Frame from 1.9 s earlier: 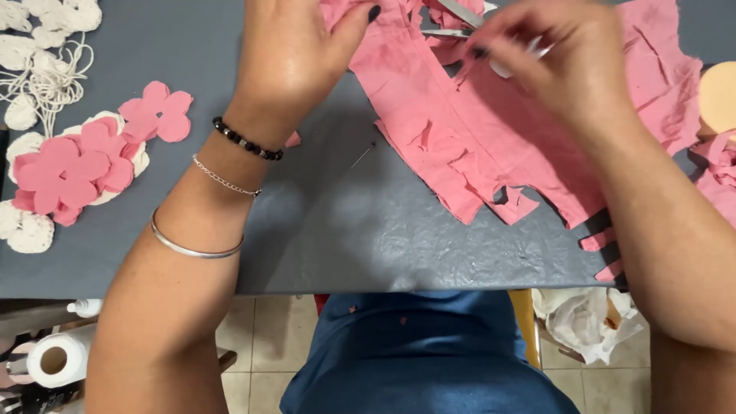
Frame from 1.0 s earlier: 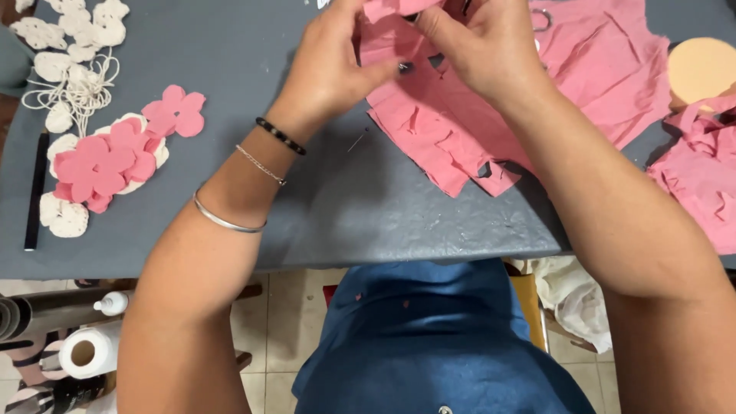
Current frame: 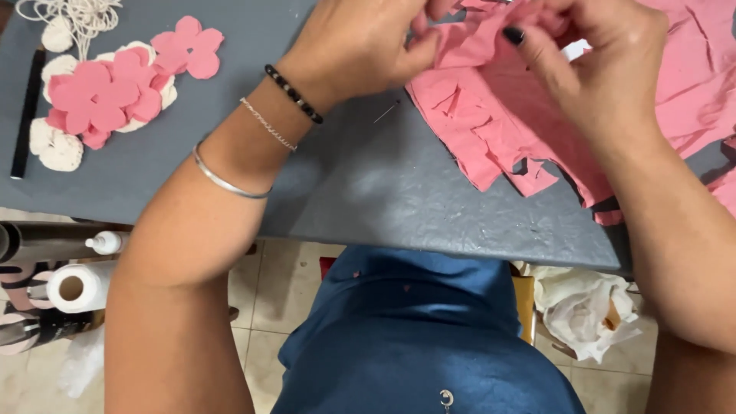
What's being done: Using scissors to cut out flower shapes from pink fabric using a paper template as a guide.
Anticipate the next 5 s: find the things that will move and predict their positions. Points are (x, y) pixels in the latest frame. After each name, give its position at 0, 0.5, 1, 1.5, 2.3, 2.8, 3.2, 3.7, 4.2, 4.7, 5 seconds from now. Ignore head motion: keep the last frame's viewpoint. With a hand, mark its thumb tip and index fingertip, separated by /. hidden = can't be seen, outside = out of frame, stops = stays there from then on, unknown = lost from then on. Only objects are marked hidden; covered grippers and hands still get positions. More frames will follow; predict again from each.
large pink fabric piece: (541, 103) (540, 106) (535, 79) (558, 81) (581, 96) (594, 106) (594, 109) (583, 108) (580, 97) (594, 92) (623, 92)
left hand: (431, 40)/(429, 21) (480, 68)/(486, 72) (464, 73)/outside (440, 42)/(413, 26) (450, 131)/(494, 104) (478, 127)/(485, 128) (489, 167)/(464, 151) (426, 50)/(419, 61) (432, 40)/(449, 37) (444, 13)/(468, 7) (462, 20)/(485, 2)
right hand: (524, 19)/(530, 31) outside/(549, 28) outside outside (555, 116)/(559, 86) (561, 182)/(576, 177) (653, 97)/(680, 88) (506, 194)/(502, 166) (533, 154)/(527, 145) (486, 203)/(505, 153) (464, 163)/(533, 56)

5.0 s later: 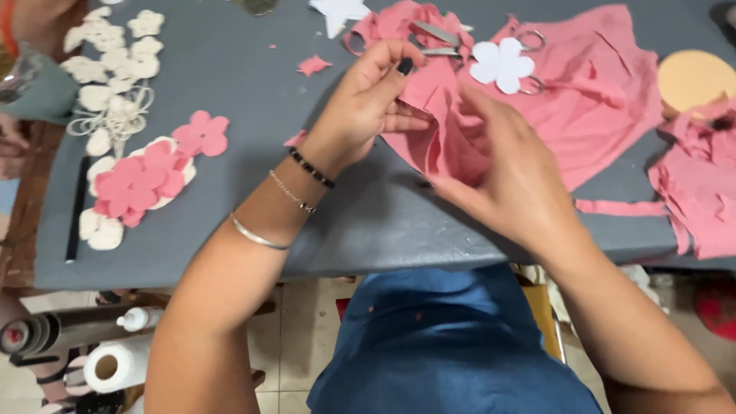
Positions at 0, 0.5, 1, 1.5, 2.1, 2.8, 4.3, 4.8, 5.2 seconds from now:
large pink fabric piece: (535, 113) (525, 113) (529, 157) (524, 160) (520, 160) (521, 151) (518, 159) (518, 160) (510, 160)
sewing pin with dark head: (372, 157) (372, 157) (372, 157) (372, 157) (372, 157) (372, 157) (372, 157) (372, 157) (382, 137)
left hand: (406, 81)/(419, 66) (406, 67)/(415, 53) (391, 207)/(400, 191) (410, 213)/(392, 180) (376, 190)/(389, 163) (401, 189)/(414, 186) (369, 213)/(401, 198) (334, 193)/(369, 165) (356, 167)/(383, 135)
right hand: (428, 187)/(459, 99) (508, 158)/(508, 94) (496, 255)/(486, 238) (489, 269)/(472, 256) (519, 231)/(521, 233) (511, 202)/(514, 201) (502, 229)/(489, 245) (515, 252)/(506, 259) (520, 259)/(512, 259)

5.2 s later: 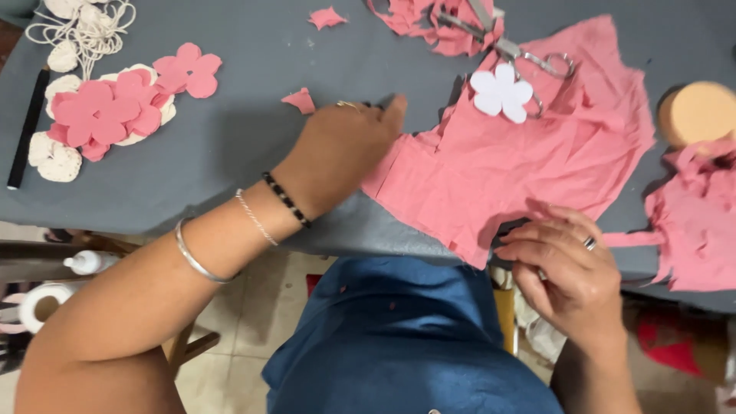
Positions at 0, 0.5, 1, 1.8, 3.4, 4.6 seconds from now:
large pink fabric piece: (523, 155) (523, 155) (523, 155) (480, 130) (479, 129) (485, 146)
white paper flower template: (501, 93) (501, 93) (501, 93) (503, 65) (494, 29) (503, 34)
sewing pin with dark head: (391, 103) hidden hidden (278, 17) hidden hidden
left hand: (356, 131)/(392, 102) (338, 51)/(354, 54) (354, 74)/(333, 83) (370, 62)/(352, 61) (394, 181)/(399, 180) (362, 54)/(361, 77)
right hand: (513, 255)/(504, 255) (589, 249)/(572, 248) (687, 241)/(681, 225) (518, 79)/(529, 82) (508, 34)/outside (512, 36)/(516, 33)

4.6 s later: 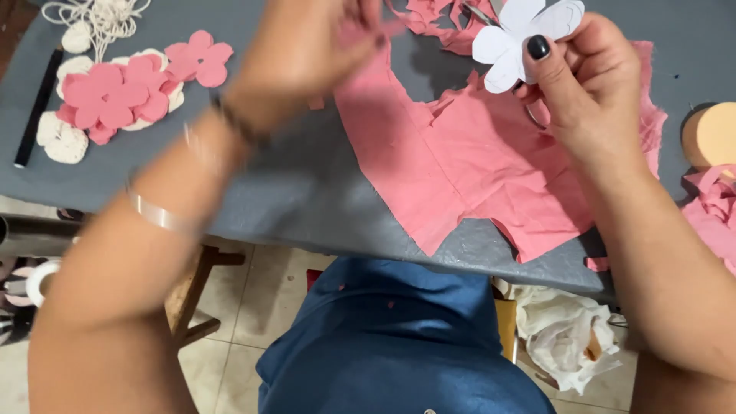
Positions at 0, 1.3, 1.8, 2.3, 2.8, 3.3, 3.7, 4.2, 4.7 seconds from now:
large pink fabric piece: (495, 155) (500, 172) (505, 158) (494, 163) (494, 158) (492, 159) (503, 159) (504, 155) (505, 162)
white paper flower template: (523, 39) (419, 142) (393, 164) (407, 166) (408, 162) (391, 162) (389, 152) (393, 150) (402, 148)
left hand: (368, 55)/(371, 76) (343, 144)/(360, 139) (312, 141)/(323, 150) (373, 171)/(384, 166) (333, 128)/(333, 144) (337, 115)/(364, 101) (363, 157)/(360, 172) (365, 177)/(371, 179) (383, 132)/(376, 127)
right hand: (532, 42)/(536, 39) (435, 136)/(432, 106) (398, 160)/(391, 130) (433, 123)/(428, 111) (426, 181)/(427, 143) (417, 140)/(416, 136) (410, 139)/(407, 131) (416, 145)/(415, 138) (454, 124)/(444, 107)

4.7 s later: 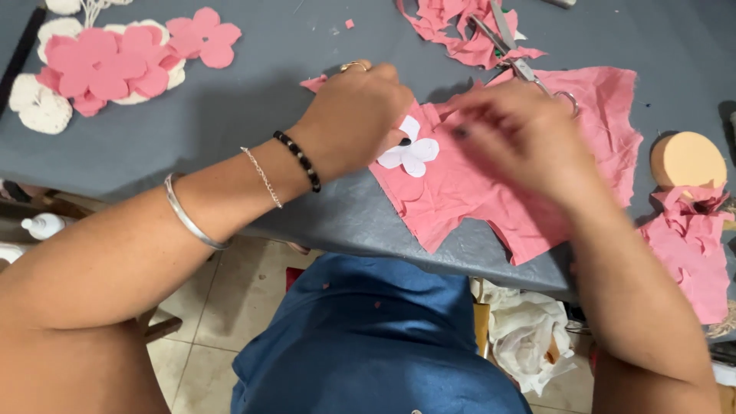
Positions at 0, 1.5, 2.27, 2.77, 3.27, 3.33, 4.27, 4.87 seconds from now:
large pink fabric piece: (506, 167) (512, 164) (507, 160) (507, 159) (514, 157) (511, 161) (441, 194) (418, 194)
white paper flower template: (407, 147) (415, 154) (406, 147) (409, 144) (421, 141) (422, 140) (323, 182) (315, 182)
metal scissors: (522, 70) (524, 65) (528, 63) (549, 57) (684, 158) (617, 220) (457, 341) (452, 348)
left hand: (390, 130)/(385, 124) (402, 125)/(413, 121) (397, 144)/(376, 133) (404, 134)/(384, 122) (424, 147)/(416, 139) (433, 150)/(415, 140) (310, 189)/(332, 133) (370, 250)/(363, 234)
right hand: (466, 126)/(458, 109) (554, 118)/(559, 70) (564, 95)/(569, 80) (581, 104)/(589, 77) (651, 232)/(629, 231) (621, 297)/(585, 292) (475, 389)/(488, 408) (475, 390)/(478, 413)

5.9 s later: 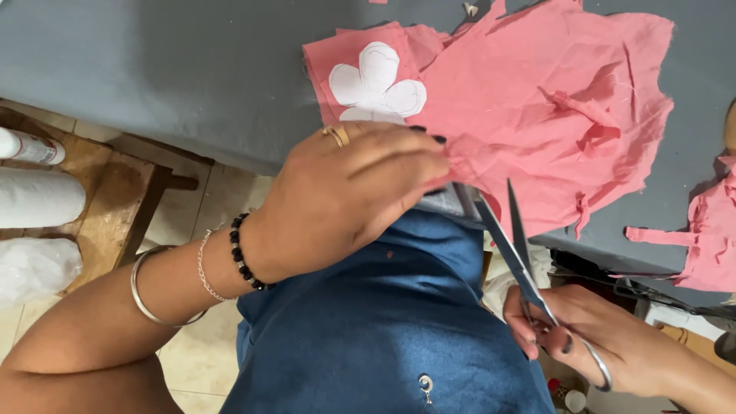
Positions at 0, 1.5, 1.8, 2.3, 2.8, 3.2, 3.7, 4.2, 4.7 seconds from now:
large pink fabric piece: (506, 121) (480, 106) (484, 97) (489, 91) (490, 90) (488, 89) (494, 92) (496, 95) (506, 101)
metal scissors: (528, 284) (485, 253) (480, 242) (475, 232) (477, 232) (472, 227) (471, 220) (468, 219) (484, 232)
left hand: (428, 178)/(440, 171) (427, 215)/(439, 196) (425, 210)/(442, 199) (431, 209)/(446, 202) (432, 206)/(445, 199) (427, 208)/(438, 199) (421, 214)/(441, 204) (433, 212)/(439, 200) (426, 210)/(436, 197)
right hand: (557, 328)/(532, 348) (492, 295)/(500, 314) (489, 273)/(495, 304) (487, 268)/(493, 301) (489, 262)/(493, 293) (480, 260)/(489, 301) (473, 254)/(486, 302) (472, 247)/(479, 292) (510, 262)/(501, 296)

